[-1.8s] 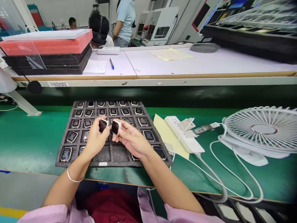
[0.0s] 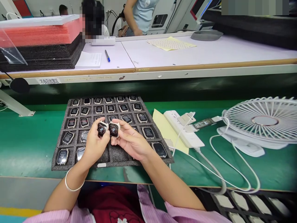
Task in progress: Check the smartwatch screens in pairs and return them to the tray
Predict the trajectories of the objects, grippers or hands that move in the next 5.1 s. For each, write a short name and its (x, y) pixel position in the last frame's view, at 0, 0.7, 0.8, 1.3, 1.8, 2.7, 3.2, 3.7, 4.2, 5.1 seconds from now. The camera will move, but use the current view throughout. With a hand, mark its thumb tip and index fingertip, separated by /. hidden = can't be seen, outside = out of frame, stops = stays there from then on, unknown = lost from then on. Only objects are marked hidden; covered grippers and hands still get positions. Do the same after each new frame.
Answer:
square smartwatch body with pale case: (102, 129) (102, 128) (102, 128) (103, 128) (102, 129) (107, 128) (107, 130) stops
square smartwatch body with pale case: (114, 129) (114, 130) (114, 130) (114, 130) (114, 130) (119, 127) (120, 128) stops
left hand: (107, 131)/(104, 119) (108, 131)/(104, 119) (108, 131)/(104, 119) (108, 131)/(104, 119) (108, 131)/(104, 119) (109, 128)/(105, 118) (110, 132)/(106, 123) stops

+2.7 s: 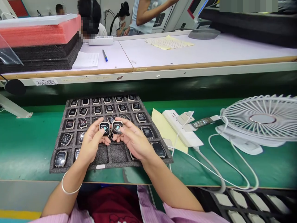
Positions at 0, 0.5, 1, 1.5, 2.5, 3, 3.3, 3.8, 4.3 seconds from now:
square smartwatch body with pale case: (105, 129) (106, 131) (105, 132) (106, 132) (107, 133) (106, 133) (106, 131) (102, 135) (93, 145)
left hand: (107, 129)/(103, 119) (108, 133)/(105, 124) (108, 132)/(104, 124) (109, 132)/(105, 125) (107, 133)/(105, 126) (108, 133)/(106, 126) (109, 134)/(106, 123) unknown
right hand: (118, 128)/(115, 119) (116, 130)/(115, 122) (115, 132)/(115, 122) (115, 132)/(116, 123) (116, 133)/(116, 124) (117, 132)/(115, 123) (116, 132)/(115, 122) (112, 138)/(113, 121) unknown

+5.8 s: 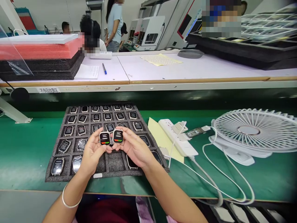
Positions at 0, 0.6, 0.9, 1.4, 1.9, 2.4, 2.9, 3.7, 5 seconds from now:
right hand: (122, 132)/(117, 129) (120, 133)/(116, 130) (120, 134)/(116, 130) (118, 144)/(115, 130) (118, 145)/(115, 130) (116, 143)/(114, 130) stops

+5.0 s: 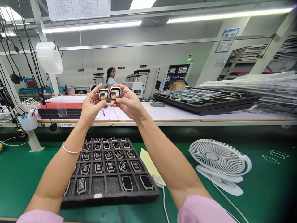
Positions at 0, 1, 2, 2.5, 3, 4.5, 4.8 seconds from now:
square smartwatch body with pale case: (103, 95) (106, 143) (106, 155) (107, 155) (106, 154) (103, 159) (103, 160)
square smartwatch body with pale case: (115, 94) (115, 142) (115, 155) (115, 154) (115, 154) (112, 158) (112, 159)
left hand: (107, 102)/(103, 84) (110, 147)/(106, 134) (108, 155)/(106, 148) (107, 157)/(106, 148) (107, 157)/(106, 148) (105, 163)/(101, 152) (105, 164)/(101, 153)
right hand: (115, 100)/(114, 87) (115, 148)/(113, 136) (113, 155)/(113, 150) (114, 155)/(113, 150) (115, 158)/(113, 149) (113, 158)/(110, 151) (113, 162)/(109, 152)

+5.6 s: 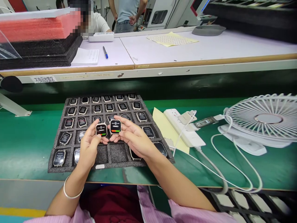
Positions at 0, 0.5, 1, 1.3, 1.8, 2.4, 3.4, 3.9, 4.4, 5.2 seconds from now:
square smartwatch body with pale case: (101, 129) (101, 131) (103, 133) (103, 133) (103, 131) (104, 134) (105, 134) (105, 134) (104, 136) (109, 138)
left hand: (101, 134)/(98, 119) (105, 136)/(99, 121) (101, 134)/(101, 123) (102, 135)/(101, 123) (107, 137)/(101, 122) (104, 135)/(103, 124) (104, 136)/(103, 125) (103, 136)/(103, 125) (104, 134)/(104, 127) (111, 138)/(108, 126)
right hand: (118, 133)/(113, 117) (116, 135)/(112, 118) (114, 132)/(113, 123) (116, 136)/(113, 124) (115, 138)/(112, 122) (114, 135)/(112, 125) (113, 135)/(112, 125) (113, 136)/(112, 125) (113, 133)/(112, 126) (120, 123)/(115, 121)

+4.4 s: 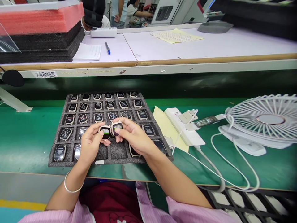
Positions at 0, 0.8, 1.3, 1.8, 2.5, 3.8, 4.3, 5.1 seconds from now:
square smartwatch body with pale case: (105, 132) (110, 134) (144, 214) hidden (98, 129) (101, 132) stops
left hand: (104, 131)/(104, 124) (112, 134)/(109, 122) unknown
right hand: (114, 129)/(113, 123) (121, 119)/(116, 118) (121, 119)/(115, 118) (120, 120)/(114, 119) (120, 120)/(114, 119) (115, 127)/(115, 120) stops

